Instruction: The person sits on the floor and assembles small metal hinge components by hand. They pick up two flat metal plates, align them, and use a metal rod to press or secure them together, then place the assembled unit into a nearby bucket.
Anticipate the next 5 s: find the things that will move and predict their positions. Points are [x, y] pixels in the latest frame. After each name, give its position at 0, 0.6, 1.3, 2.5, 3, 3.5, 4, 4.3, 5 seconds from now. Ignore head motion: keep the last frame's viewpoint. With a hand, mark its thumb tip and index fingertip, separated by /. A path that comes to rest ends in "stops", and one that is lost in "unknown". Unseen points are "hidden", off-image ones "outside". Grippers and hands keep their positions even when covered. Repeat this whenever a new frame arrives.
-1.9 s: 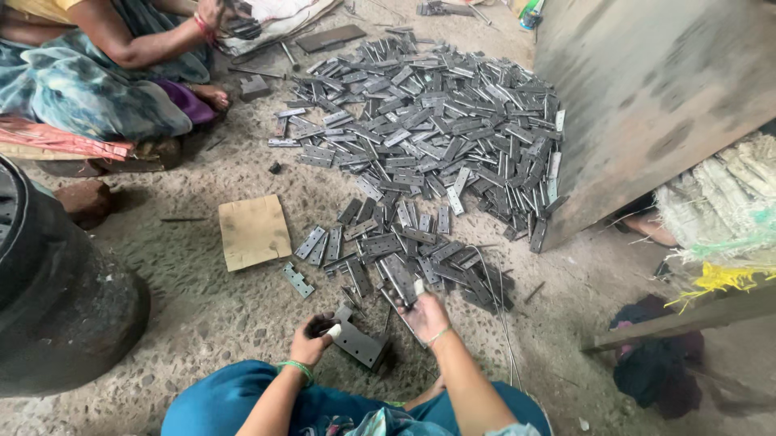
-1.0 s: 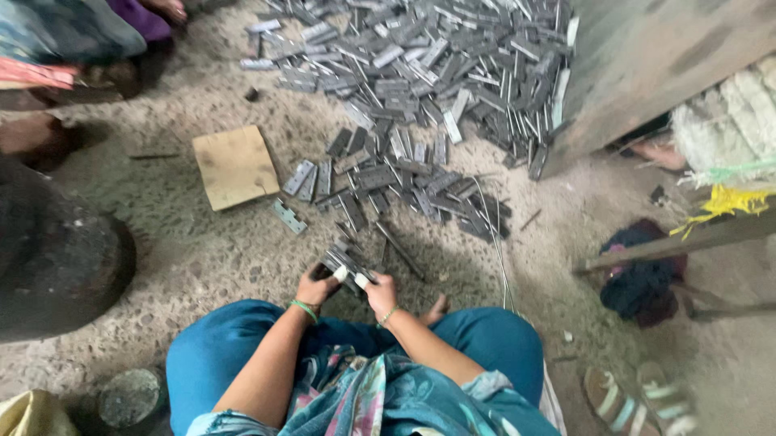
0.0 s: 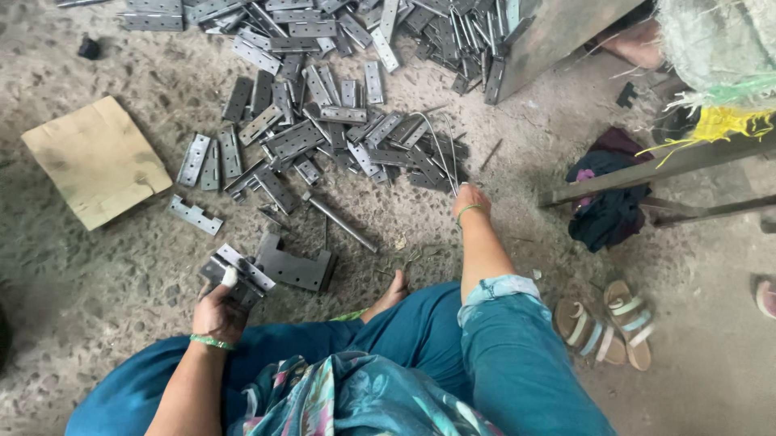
stack of metal hinges: [238, 277] [229, 285] [234, 266] [258, 274] [235, 287] [246, 280] [236, 273] [226, 274] [224, 269]
bent metal wire: [458, 191] [520, 177] stops
metal hinge with pin: [429, 182] [441, 166] [319, 204] [287, 268] hidden hidden hidden hidden hidden
metal hinge with pin: hidden hidden [426, 160] [426, 160] [426, 160] [403, 156] [303, 255] [309, 252] [297, 254]
left hand: [232, 274]/[238, 268] [227, 280]/[233, 266] [230, 266]/[231, 250] [260, 275]/[255, 257] [237, 283]/[236, 259] [223, 265]/[240, 251] [220, 264]/[242, 252] [238, 267]/[227, 259] [233, 266]/[225, 258]
right hand: [457, 207]/[466, 194] [440, 184]/[456, 171] [345, 216]/[336, 218] [297, 277]/[291, 257] [426, 176]/[439, 158] [411, 164]/[403, 164] [327, 259]/[322, 243] [326, 262]/[323, 252] [321, 264]/[319, 255]

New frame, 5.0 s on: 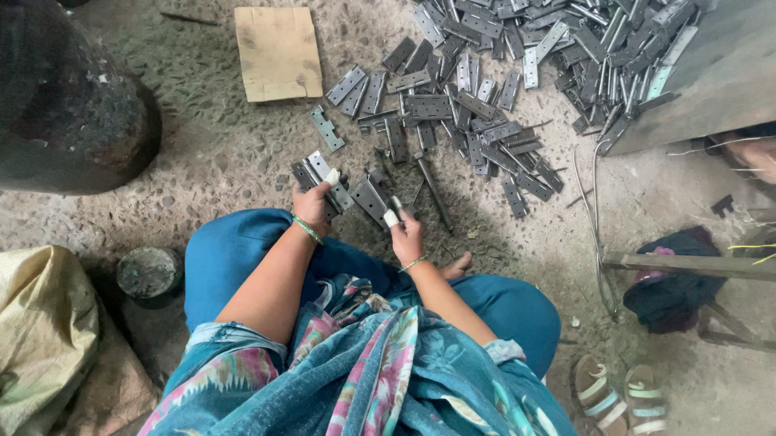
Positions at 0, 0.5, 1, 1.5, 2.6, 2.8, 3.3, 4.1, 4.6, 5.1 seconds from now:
stack of metal hinges: [321, 183] [319, 188] [332, 183] [336, 182] [339, 188] [336, 184] [343, 189] [340, 183] stops
metal hinge with pin: [515, 199] [515, 199] [515, 199] [515, 199] [515, 199] [515, 199] [516, 184] [502, 173] [409, 183] [403, 212]
left hand: [330, 183]/[325, 174] [333, 186]/[316, 173] [352, 194]/[328, 166] [350, 199]/[329, 166] [336, 186]/[334, 169] [348, 191]/[350, 177] [350, 191]/[352, 174] [335, 177]/[344, 170] [341, 177]/[347, 164] [343, 181]/[342, 168]
right hand: [392, 220]/[392, 212] [392, 214]/[390, 210] [377, 217]/[375, 207] [379, 212]/[374, 210] [397, 210]/[392, 194] [360, 231]/[353, 215] [517, 194]/[527, 181] [505, 185]/[509, 168] [411, 197]/[403, 196] [403, 216]/[403, 209]

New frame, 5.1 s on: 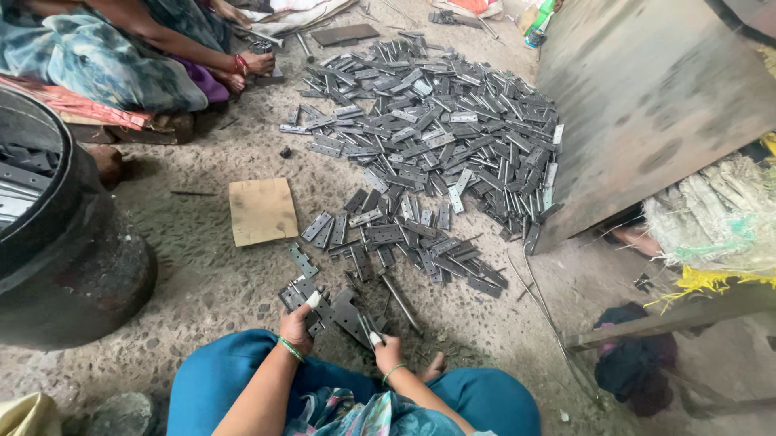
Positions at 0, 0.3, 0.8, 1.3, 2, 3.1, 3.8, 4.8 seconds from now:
stack of metal hinges: [304, 303] [304, 304] [316, 307] [307, 303] [314, 308] [297, 321] [307, 314] [303, 312]
metal hinge with pin: [367, 327] [367, 328] [346, 310] [357, 315] hidden hidden hidden hidden
metal hinge with pin: [484, 287] [484, 287] [484, 287] [484, 287] [484, 287] [492, 278] [393, 279] [365, 327]
left hand: [310, 303]/[308, 292] [313, 305]/[305, 297] [334, 316]/[325, 303] [319, 305]/[312, 294] [322, 315]/[328, 314] [304, 317]/[304, 310] [316, 310]/[312, 300] [314, 308]/[305, 299]
right hand: [368, 330]/[368, 325] [375, 336]/[373, 328] [357, 323]/[355, 313] [375, 320]/[365, 316] [327, 356]/[322, 336] [481, 309]/[485, 291] [400, 297]/[396, 288] [370, 338]/[370, 330]

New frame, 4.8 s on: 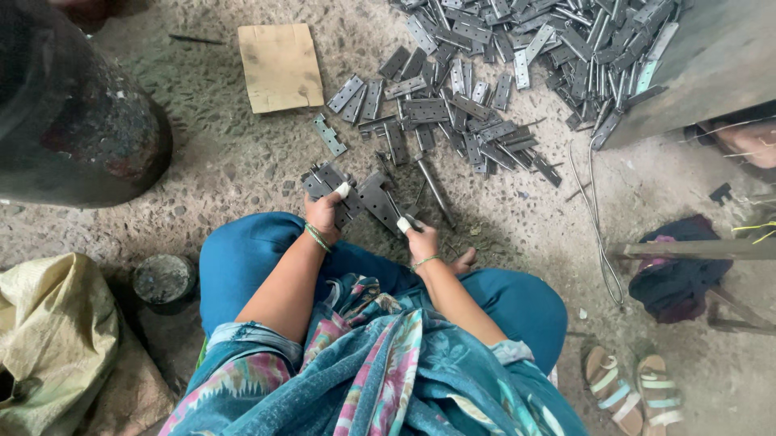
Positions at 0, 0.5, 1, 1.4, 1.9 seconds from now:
metal hinge with pin: [396, 211] [390, 204] [394, 203] [379, 206] [377, 206]
left hand: [343, 189]/[333, 178] [346, 188]/[334, 177] [351, 196]/[342, 181] [363, 202]/[349, 184] [365, 204]/[354, 184]

